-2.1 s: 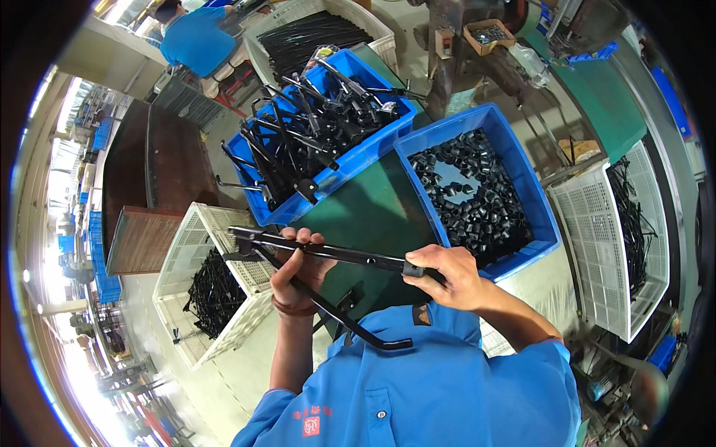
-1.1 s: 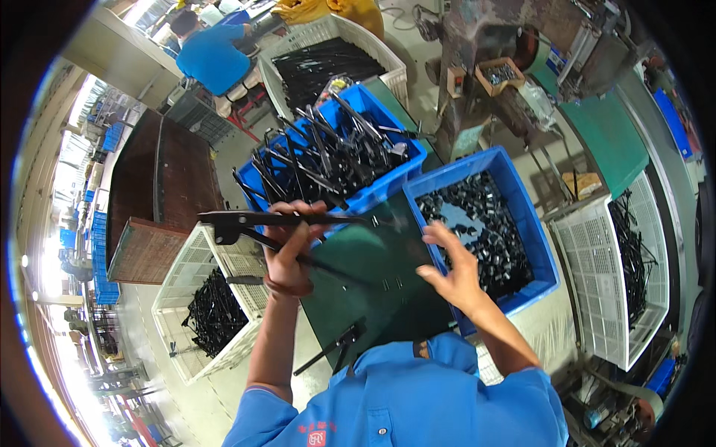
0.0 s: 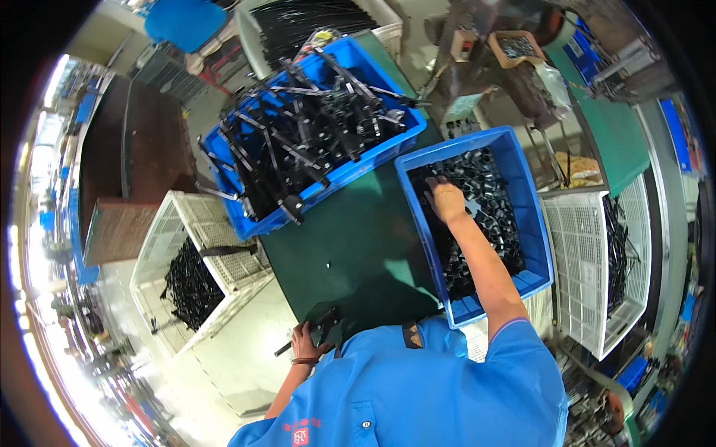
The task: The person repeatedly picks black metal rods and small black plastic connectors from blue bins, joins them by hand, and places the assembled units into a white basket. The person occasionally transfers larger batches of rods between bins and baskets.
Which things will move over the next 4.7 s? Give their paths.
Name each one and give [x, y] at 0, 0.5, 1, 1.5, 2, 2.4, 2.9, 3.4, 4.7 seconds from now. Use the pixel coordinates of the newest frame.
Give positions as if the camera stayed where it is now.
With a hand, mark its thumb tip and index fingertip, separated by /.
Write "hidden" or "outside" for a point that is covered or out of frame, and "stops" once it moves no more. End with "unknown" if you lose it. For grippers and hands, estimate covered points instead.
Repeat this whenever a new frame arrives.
black hinged metal rod assembly: [313, 329] [306, 296] [276, 299] [289, 319] [283, 331] [289, 325] [287, 313] [308, 35] hidden
small black plastic connector: hidden hidden [431, 273] [391, 312] [374, 323] [376, 336] [381, 313] hidden hidden
left hand: [327, 344]/[307, 321] [320, 290]/[310, 280] [226, 264]/[232, 259] [227, 278]/[238, 273] [209, 282]/[220, 281] [221, 261]/[233, 259] [210, 258]/[223, 255] [345, 42]/[350, 28] [266, 361]/[268, 353]
right hand: [432, 191]/[430, 182] [461, 208]/[466, 196] [433, 280]/[432, 264] [388, 320]/[392, 307] [378, 332]/[376, 315] [376, 341]/[381, 333] [380, 319]/[385, 310] [437, 256]/[441, 234] [271, 334]/[261, 330]

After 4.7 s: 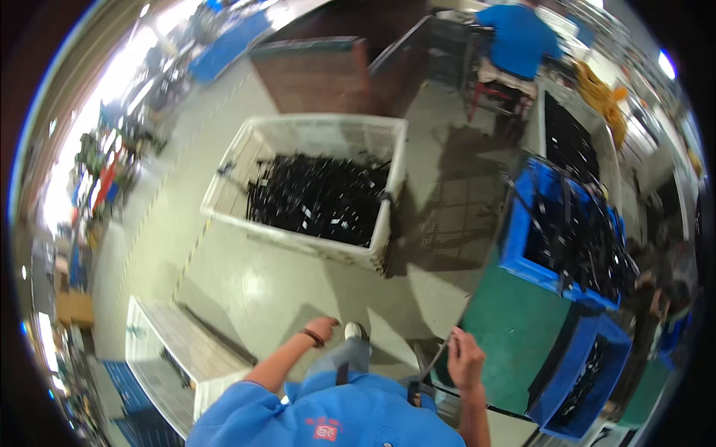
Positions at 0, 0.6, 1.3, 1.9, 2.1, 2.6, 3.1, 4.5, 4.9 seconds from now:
bunch of black metal rod assemblies: hidden hidden hidden [324, 194] [323, 194] [316, 186] [303, 174] [530, 388] [542, 373]
left hand: [330, 330]/[338, 325] [300, 275]/[303, 265] [320, 185]/[312, 168] [317, 194]/[317, 180] [318, 192]/[319, 175] [309, 196]/[313, 185] [292, 188]/[300, 177] [481, 368]/[513, 341] [503, 358]/[533, 344]
right hand: [455, 340]/[456, 330] [340, 273]/[339, 265] [337, 214]/[341, 224] [321, 195]/[328, 204] [323, 197]/[335, 207] [309, 189]/[316, 194] [292, 185]/[297, 185] [483, 382]/[497, 371] [514, 367]/[512, 360]

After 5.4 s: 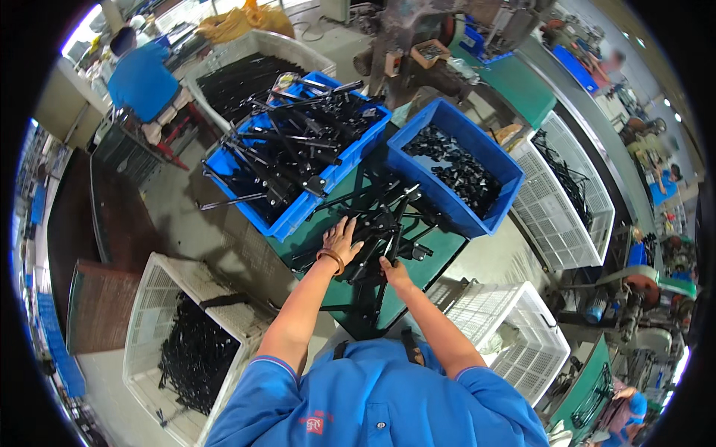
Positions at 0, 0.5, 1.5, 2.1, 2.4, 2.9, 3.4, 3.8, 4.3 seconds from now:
black hinged metal rod assembly: hidden [371, 301] [376, 316] [351, 322] [362, 302] [371, 289] [370, 282] [375, 281] [380, 292]
small black plastic connector: hidden hidden hidden [410, 234] [405, 225] [410, 220] [406, 213] [406, 215] [412, 219]
left hand: [361, 244]/[354, 217] [310, 317]/[287, 322] [375, 330]/[359, 327] [337, 359]/[332, 330] [352, 356]/[351, 322] [347, 353]/[352, 317] [358, 342]/[357, 306] [356, 344]/[359, 310] [364, 344]/[369, 316]
right hand: [381, 256]/[385, 266] [454, 220]/[458, 204] [433, 195]/[434, 188] [415, 240]/[406, 226] [406, 234]/[398, 218] [414, 225]/[403, 219] [410, 218]/[396, 209] [414, 208]/[396, 211] [419, 201]/[397, 219]

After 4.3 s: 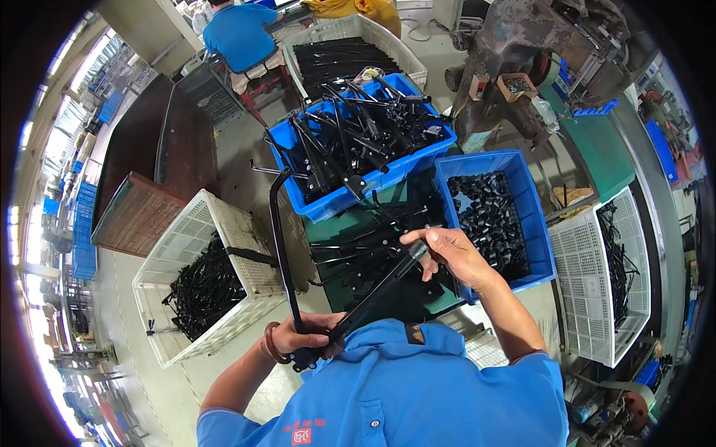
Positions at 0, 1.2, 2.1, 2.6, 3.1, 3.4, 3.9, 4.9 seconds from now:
black hinged metal rod assembly: [365, 304] [383, 263] hidden hidden hidden hidden hidden hidden
small black plastic connector: [417, 250] [426, 197] hidden hidden hidden hidden hidden hidden
black hinged metal rod assembly: hidden hidden hidden [386, 259] [320, 218] [296, 266] [287, 274] [295, 265]
small black plastic connector: hidden hidden hidden [487, 220] [454, 236] [413, 247] [385, 277] [388, 277]
left hand: [327, 342]/[346, 321] [355, 299]/[374, 291] [374, 217]/[364, 200] [388, 264]/[379, 251] [293, 231]/[292, 203] [222, 270]/[241, 250] [252, 268]/[255, 259] [258, 260]/[258, 252]
right hand: [428, 235]/[405, 244] [433, 183]/[416, 190] [494, 226]/[494, 222] [481, 224]/[490, 218] [451, 239]/[448, 228] [415, 244]/[406, 230] [385, 283]/[379, 269] [393, 275]/[383, 273]

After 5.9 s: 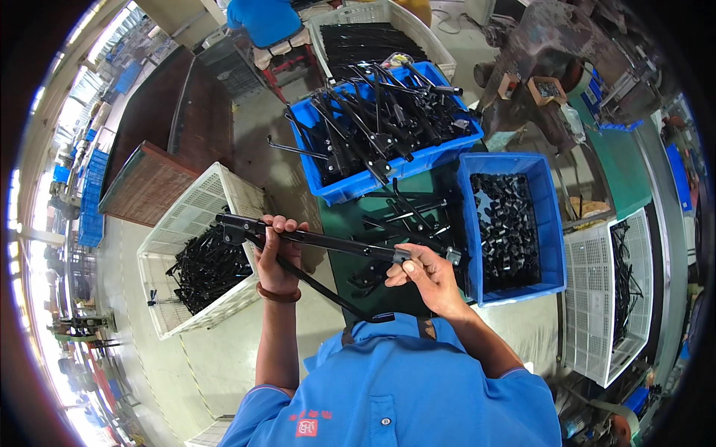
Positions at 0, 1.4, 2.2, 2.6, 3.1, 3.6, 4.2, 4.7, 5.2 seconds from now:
black hinged metal rod assembly: hidden hidden [387, 254] [365, 265] [295, 219] [357, 279] [376, 287] [380, 285] [308, 159]
small black plastic connector: hidden hidden [480, 237] [450, 257] [418, 260] [425, 233] [426, 248] [434, 247] hidden
left hand: [269, 231]/[271, 220] [327, 159]/[314, 144] [386, 268]/[377, 247] [351, 273]/[352, 265] [288, 244]/[280, 237] [344, 277]/[350, 307] [368, 290]/[356, 309] [369, 292]/[356, 310] [301, 144]/[319, 160]
right hand: [408, 263]/[397, 246] [488, 229]/[489, 225] [476, 241]/[483, 236] [448, 261]/[454, 252] [415, 263]/[417, 255] [429, 234]/[425, 227] [431, 235]/[427, 241] [441, 235]/[432, 241] [535, 208]/[524, 201]

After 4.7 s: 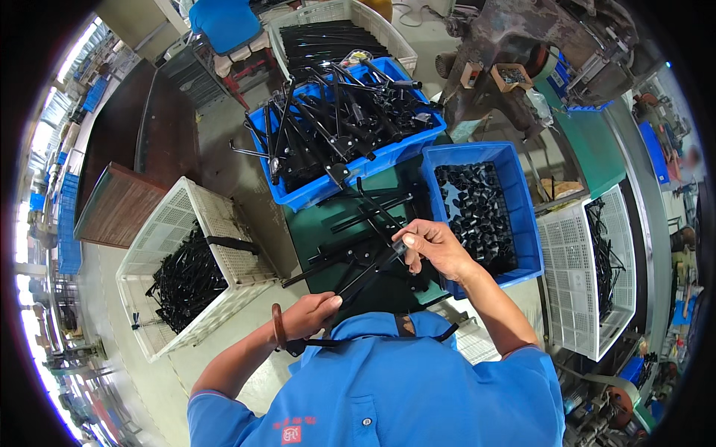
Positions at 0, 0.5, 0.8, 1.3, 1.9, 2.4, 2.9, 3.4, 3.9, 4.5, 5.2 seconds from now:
black hinged metal rod assembly: [349, 291] [264, 169] [295, 115] hidden hidden hidden hidden hidden hidden hidden hidden
black hinged metal rod assembly: hidden hidden hidden hidden [332, 250] [285, 247] [300, 254] [299, 253] [301, 245] [323, 117] hidden
small black plastic connector: hidden hidden hidden hidden [458, 228] [389, 247] [389, 249] [380, 253] [385, 244] hidden hidden
left hand: [339, 298]/[329, 317] [257, 154]/[276, 169] [300, 123]/[283, 122] [350, 244]/[339, 221] [329, 257]/[323, 239] [229, 247]/[239, 249] [242, 249]/[252, 253] [245, 243]/[256, 248] [248, 237]/[259, 242] [324, 108]/[329, 99] [332, 196]/[339, 184]
right hand: [405, 235]/[397, 241] [503, 195]/[491, 189] [464, 219]/[456, 216] [464, 212]/[463, 207] [462, 232]/[459, 221] [393, 253]/[392, 239] [394, 257]/[393, 242] [391, 255]/[381, 244] [397, 243]/[381, 239] [457, 226]/[447, 217] [443, 213]/[449, 210]

